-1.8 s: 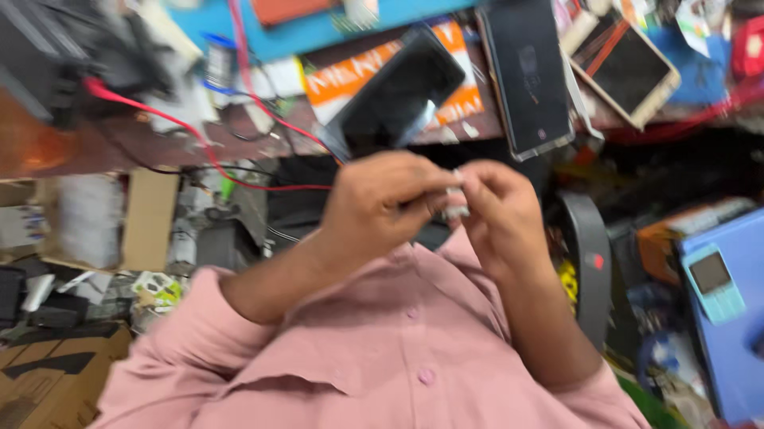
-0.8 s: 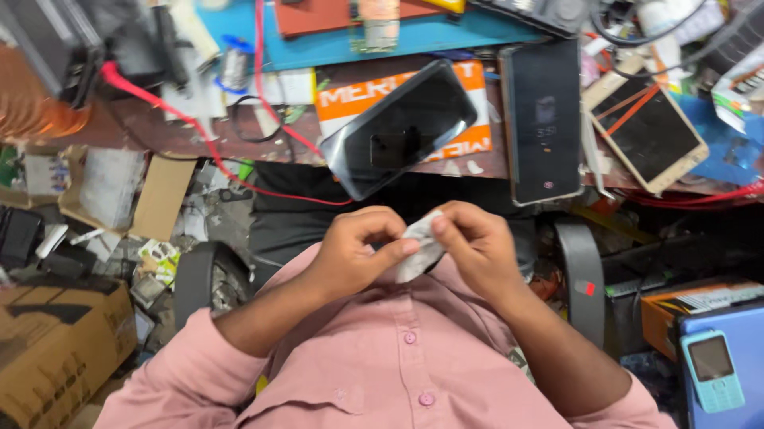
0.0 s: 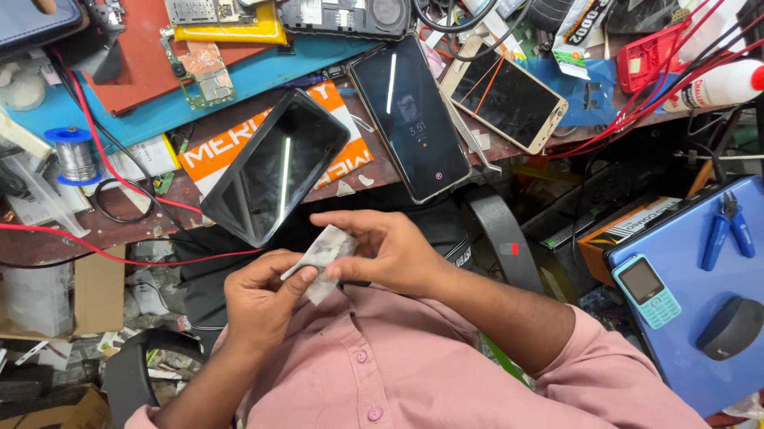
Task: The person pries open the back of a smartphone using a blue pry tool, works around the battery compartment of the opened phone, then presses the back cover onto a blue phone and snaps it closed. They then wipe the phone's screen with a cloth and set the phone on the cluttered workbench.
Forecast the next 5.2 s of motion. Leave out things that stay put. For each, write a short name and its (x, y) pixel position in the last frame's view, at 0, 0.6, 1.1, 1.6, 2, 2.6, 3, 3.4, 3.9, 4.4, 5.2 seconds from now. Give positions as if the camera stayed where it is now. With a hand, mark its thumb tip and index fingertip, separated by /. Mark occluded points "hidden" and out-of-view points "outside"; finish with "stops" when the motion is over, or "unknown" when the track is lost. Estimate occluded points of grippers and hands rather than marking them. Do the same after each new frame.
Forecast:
small white cloth: (320, 261) (328, 253) (346, 251) (359, 253) (356, 253) (357, 256) (347, 240) (341, 228) (344, 232) (346, 234) (332, 243)
white oil bottle with red cap: (719, 87) (719, 87) (719, 87) (714, 90) (710, 93) (705, 97) (628, 188) (420, 259) (423, 280) (427, 283) (320, 242)
left hand: (311, 271)/(310, 265) (318, 269)/(323, 261) (326, 247)/(349, 242) (335, 246)/(359, 242) (336, 254)/(355, 247) (341, 264)/(353, 255) (324, 240)/(354, 236) (310, 231)/(347, 230) (312, 234)/(350, 232) (313, 236)/(352, 236) (305, 242)/(344, 236)
right hand: (335, 266)/(322, 238) (343, 244)/(335, 232) (351, 267)/(344, 252) (371, 261)/(376, 229) (623, 154)/(616, 153) (731, 27)/(742, 35) (624, 183)/(660, 160) (413, 279)/(467, 219) (406, 299)/(451, 268) (412, 299)/(456, 272) (324, 239)/(355, 214)

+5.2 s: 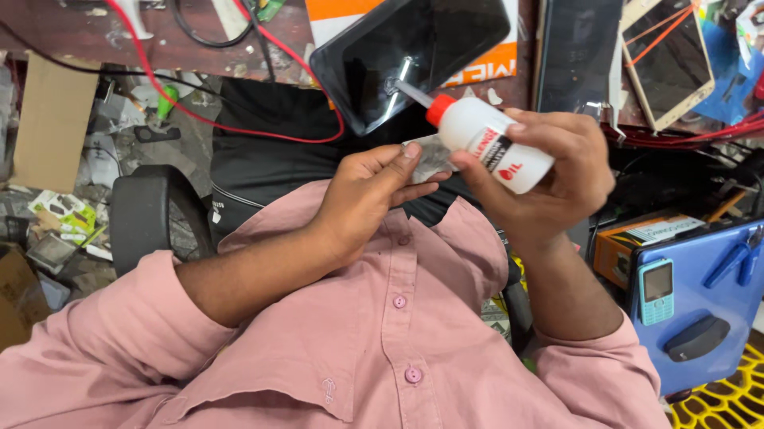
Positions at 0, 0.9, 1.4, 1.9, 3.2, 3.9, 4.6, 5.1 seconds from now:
small white cloth: (432, 157) (420, 179) (429, 65) (441, 48) (386, 92) (364, 86) stops
white oil bottle with red cap: (492, 143) outside hidden hidden hidden hidden hidden hidden
blue smartphone with black screen: (409, 50) (409, 50) (409, 50) (424, 44) (408, 32) (412, 31) (403, 19) (394, 25)
left hand: (410, 146)/(442, 155) (402, 175)/(427, 182) (415, 109)/(415, 65) (406, 130)/(382, 3) (349, 130)/outside (343, 124)/outside (350, 126)/outside (346, 124)/outside
right hand: (455, 146)/(524, 126) outside unknown

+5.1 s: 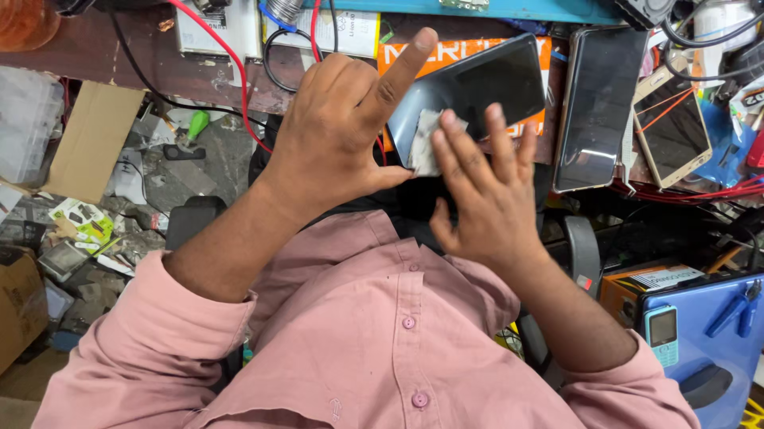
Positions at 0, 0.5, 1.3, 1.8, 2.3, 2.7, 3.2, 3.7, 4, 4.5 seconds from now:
small white cloth: (426, 142) (390, 136) (392, 130) (431, 96) (465, 69) (475, 66) (522, 62) (515, 53) (495, 58) (509, 56)
blue smartphone with black screen: (467, 99) (472, 95) (477, 95) (486, 96) (479, 111) (475, 109) (473, 105) stops
left hand: (411, 171)/(423, 42) (409, 166)/(431, 29) (420, 156)/(428, 23) (424, 175)/(430, 8) (433, 165)/(420, 85) (425, 166)/(408, 90) (424, 161)/(408, 87) stops
right hand: (441, 198)/(432, 129) (436, 148)/(417, 88) (430, 144)/(413, 88) (460, 144)/(452, 84) (487, 119)/(491, 56) (486, 124)/(488, 65) (531, 114)/(547, 60) (520, 95)/(519, 31) (511, 100)/(502, 46) (507, 97)/(515, 37)

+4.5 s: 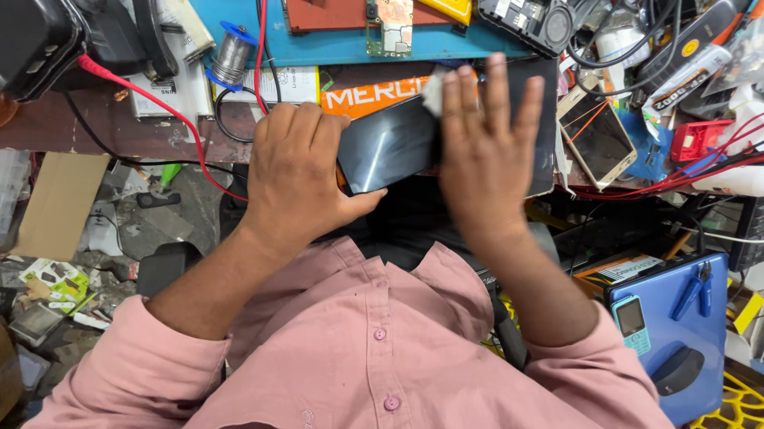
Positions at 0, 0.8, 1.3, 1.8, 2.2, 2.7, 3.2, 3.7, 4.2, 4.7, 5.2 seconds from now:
small white cloth: (437, 92) (422, 101) (446, 94) (469, 134) (411, 164) (459, 136) (376, 181) (348, 178) (356, 140) (442, 99) (469, 107)
blue smartphone with black screen: (407, 136) (408, 137) (410, 140) (408, 138) (411, 141) (409, 141) (408, 145) (411, 147) (422, 139) (420, 146) (411, 145)
left hand: (376, 188)/(347, 130) (377, 192)/(347, 133) (379, 192)/(348, 136) (379, 189)/(349, 137) (374, 199)/(347, 139) (374, 197)/(348, 140) (379, 181)/(353, 112) (366, 170)/(350, 105) (370, 197)/(359, 103) (381, 204)/(367, 107) (377, 187)/(363, 110)
right hand: (443, 126)/(439, 75) (434, 138)/(422, 84) (480, 127)/(472, 83) (484, 171)/(488, 131) (443, 188)/(432, 146) (474, 174)/(472, 132) (403, 209)/(379, 173) (383, 192)/(354, 154) (388, 167)/(369, 121) (474, 131)/(458, 86) (490, 152)/(489, 108)

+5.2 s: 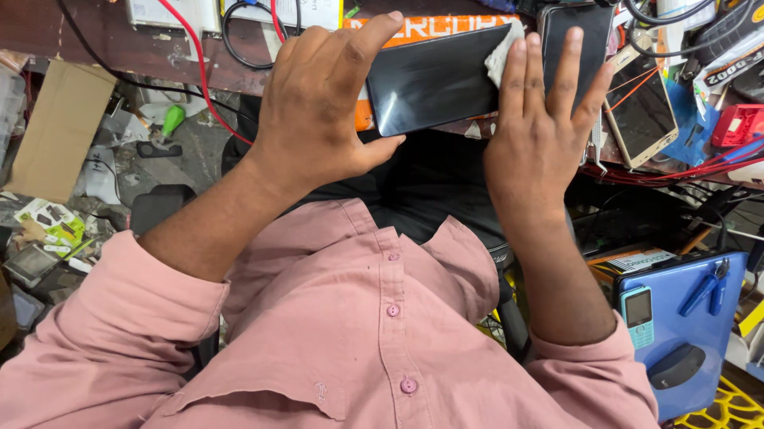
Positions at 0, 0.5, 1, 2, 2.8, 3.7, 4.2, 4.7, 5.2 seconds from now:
small white cloth: (504, 54) (372, 120) (431, 77) (373, 82) (496, 99) (354, 130) hidden hidden hidden
blue smartphone with black screen: (439, 80) (444, 85) (440, 83) (444, 83) (437, 89) (445, 91) (455, 91) (463, 182) (430, 299)
left hand: (393, 133)/(390, 23) (364, 120)/(389, 26) (383, 133)/(384, 15) (381, 135)/(388, 6) (386, 133)/(386, 22) (348, 118)/(382, 15) (395, 149)/outside (451, 262)/(428, 185) (427, 247)/(429, 167)
right hand: (520, 109)/(526, 56) (413, 151)/(383, 103) (431, 122)/(452, 61) (421, 114)/(398, 60) (504, 146)/(518, 97) (384, 157)/(364, 130) (649, 125)/(734, 97) (531, 196)/(455, 146) (441, 327)/(428, 289)

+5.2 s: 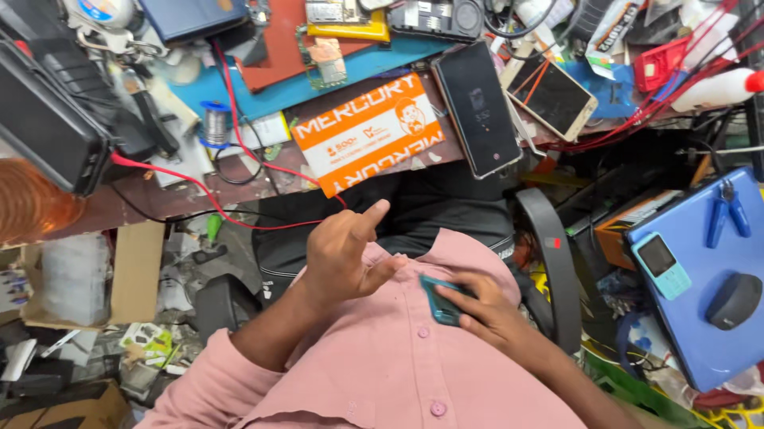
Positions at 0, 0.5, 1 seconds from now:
blue smartphone with black screen: (448, 302) (423, 293) (416, 385)
left hand: (406, 259)/(381, 203) (386, 259)/(389, 230) (396, 341)/(400, 322)
right hand: (464, 322)/(444, 293) (429, 296)/(437, 285) (418, 419)/(413, 379)

